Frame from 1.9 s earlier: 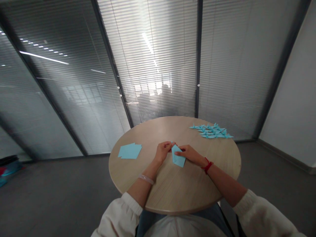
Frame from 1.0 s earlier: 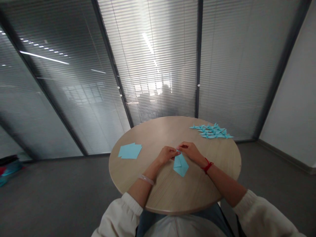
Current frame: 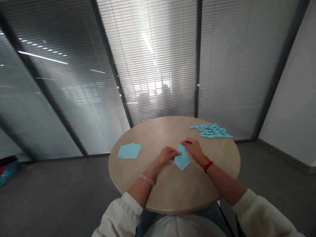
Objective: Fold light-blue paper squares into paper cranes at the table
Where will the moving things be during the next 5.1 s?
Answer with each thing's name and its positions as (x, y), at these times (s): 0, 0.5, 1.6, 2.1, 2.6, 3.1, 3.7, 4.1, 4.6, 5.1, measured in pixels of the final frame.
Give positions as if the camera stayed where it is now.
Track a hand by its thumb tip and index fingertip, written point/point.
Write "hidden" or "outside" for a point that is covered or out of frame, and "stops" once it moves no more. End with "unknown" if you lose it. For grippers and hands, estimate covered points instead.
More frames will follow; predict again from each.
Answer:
partly folded light-blue paper: (182, 159) (184, 156) (178, 147) (179, 146) (176, 142) (175, 142) (175, 142) (177, 147) (180, 151) (178, 147)
left hand: (182, 154)/(177, 159) (182, 155)/(179, 159) (177, 146)/(175, 152) (177, 146)/(175, 152) (174, 143)/(171, 151) (176, 150)/(170, 135) (169, 142)/(170, 137) (171, 143)/(172, 143) (176, 147)/(176, 148) (172, 143)/(171, 144)
right hand: (182, 142)/(182, 144) (183, 139)/(183, 142) (180, 145)/(181, 151) (180, 144)/(182, 150) (181, 143)/(180, 148) (181, 143)/(181, 148) (180, 144)/(180, 149) (179, 145)/(179, 144) (182, 146)/(182, 140) unknown

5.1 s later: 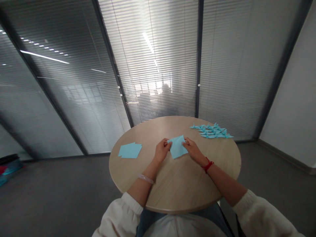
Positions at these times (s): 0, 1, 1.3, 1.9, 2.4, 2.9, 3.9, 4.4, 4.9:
partly folded light-blue paper: (178, 147) (174, 149) (175, 149) (171, 150) (171, 150) (172, 151) (175, 154) (174, 156) (174, 157)
left hand: (172, 143)/(171, 144) (170, 140)/(170, 143) (171, 141)/(170, 143) (169, 140)/(168, 144) (168, 138)/(169, 143) (172, 142)/(170, 144) (176, 144)/(172, 148) stops

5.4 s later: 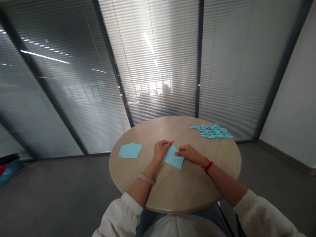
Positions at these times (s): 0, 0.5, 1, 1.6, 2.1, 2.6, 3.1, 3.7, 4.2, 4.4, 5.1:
partly folded light-blue paper: (173, 157) (173, 159) (173, 158) (174, 158) (174, 157) (176, 158) (175, 158) (175, 157) (173, 154) (172, 151) (176, 156)
left hand: (173, 142)/(171, 147) (171, 140)/(165, 149) (174, 142)/(169, 150) (176, 146)/(167, 151) (177, 148)/(173, 150) (178, 149)/(176, 149) (177, 148)/(175, 149) (175, 145)/(174, 148) (173, 142)/(171, 148) (170, 140)/(171, 144) (176, 145)/(178, 145)
right hand: (175, 155)/(178, 157) (175, 156)/(181, 158) (175, 155)/(181, 158) (176, 155)/(182, 158) (176, 153)/(181, 157) (177, 152)/(184, 157) (176, 151)/(182, 156) (176, 150)/(182, 155) (177, 149)/(180, 154) (178, 148)/(179, 152) (177, 148)/(177, 150)

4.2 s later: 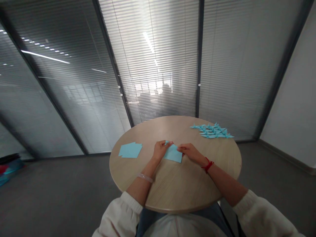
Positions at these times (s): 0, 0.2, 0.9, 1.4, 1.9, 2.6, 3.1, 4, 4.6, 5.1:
partly folded light-blue paper: (173, 153) (172, 151) (176, 156) (177, 156) (178, 151) (180, 153) (177, 150) (175, 142) (176, 145) (176, 145)
left hand: (173, 142)/(171, 148) (170, 140)/(171, 144) (176, 144)/(178, 144) (175, 144)/(174, 148) (173, 143)/(172, 146) (176, 147)/(175, 150) (176, 146)/(175, 150) (173, 144)/(174, 145) (178, 148)/(177, 148) (178, 148)/(177, 150)
right hand: (177, 149)/(180, 154) (178, 147)/(179, 152) (177, 148)/(177, 150) (177, 148)/(178, 151) (181, 143)/(181, 145) (182, 143)/(181, 144) (181, 143)/(179, 136) (178, 147)/(178, 148) (179, 147)/(182, 145) (179, 148)/(182, 140)

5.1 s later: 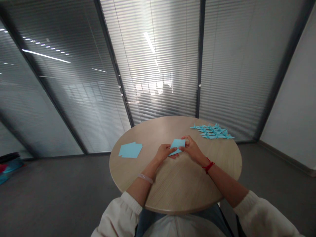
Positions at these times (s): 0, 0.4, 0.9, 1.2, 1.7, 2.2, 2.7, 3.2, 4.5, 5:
partly folded light-blue paper: (177, 145) (177, 145) (180, 144) (180, 142) (180, 141) (180, 141) (180, 142) (181, 142) (182, 141) (180, 144)
left hand: (179, 149)/(178, 150) (178, 149)/(177, 151) (179, 151)/(177, 149) (176, 146)/(173, 143) (170, 140)/(170, 138) (170, 140)/(170, 138) (172, 142)/(172, 140) (172, 141)/(172, 140) (177, 151)/(176, 150) (179, 152)/(178, 154)
right hand: (180, 148)/(182, 140) (180, 148)/(181, 141) (180, 146)/(182, 141) (182, 143)/(184, 139) (182, 143)/(183, 140) (182, 143)/(183, 139) (181, 144)/(183, 140) (182, 144)/(183, 140) (184, 142)/(186, 136) (182, 145)/(183, 138)

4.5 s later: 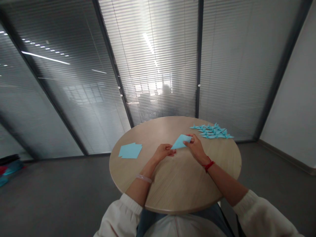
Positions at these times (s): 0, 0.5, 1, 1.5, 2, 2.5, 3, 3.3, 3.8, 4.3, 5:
partly folded light-blue paper: (181, 141) (179, 143) (179, 145) (177, 142) (179, 143) (175, 141) (175, 142) (175, 144) (175, 143) (178, 139) (180, 137)
left hand: (177, 151)/(176, 150) (178, 152)/(178, 154) (180, 154)/(178, 156) (179, 150)/(178, 153) (180, 151)/(179, 154) (177, 149)/(176, 152) (178, 151)/(177, 152) (179, 151)/(178, 154) (178, 151)/(177, 153) (176, 147)/(175, 150) (173, 145)/(172, 148)
right hand: (184, 142)/(186, 136) (181, 145)/(183, 137) (181, 145)/(182, 137) (178, 150)/(181, 136) (179, 150)/(180, 139) (180, 147)/(181, 138) (180, 148)/(180, 139) (178, 151)/(178, 141) (179, 149)/(178, 142) (182, 143)/(183, 139) (183, 142)/(186, 137)

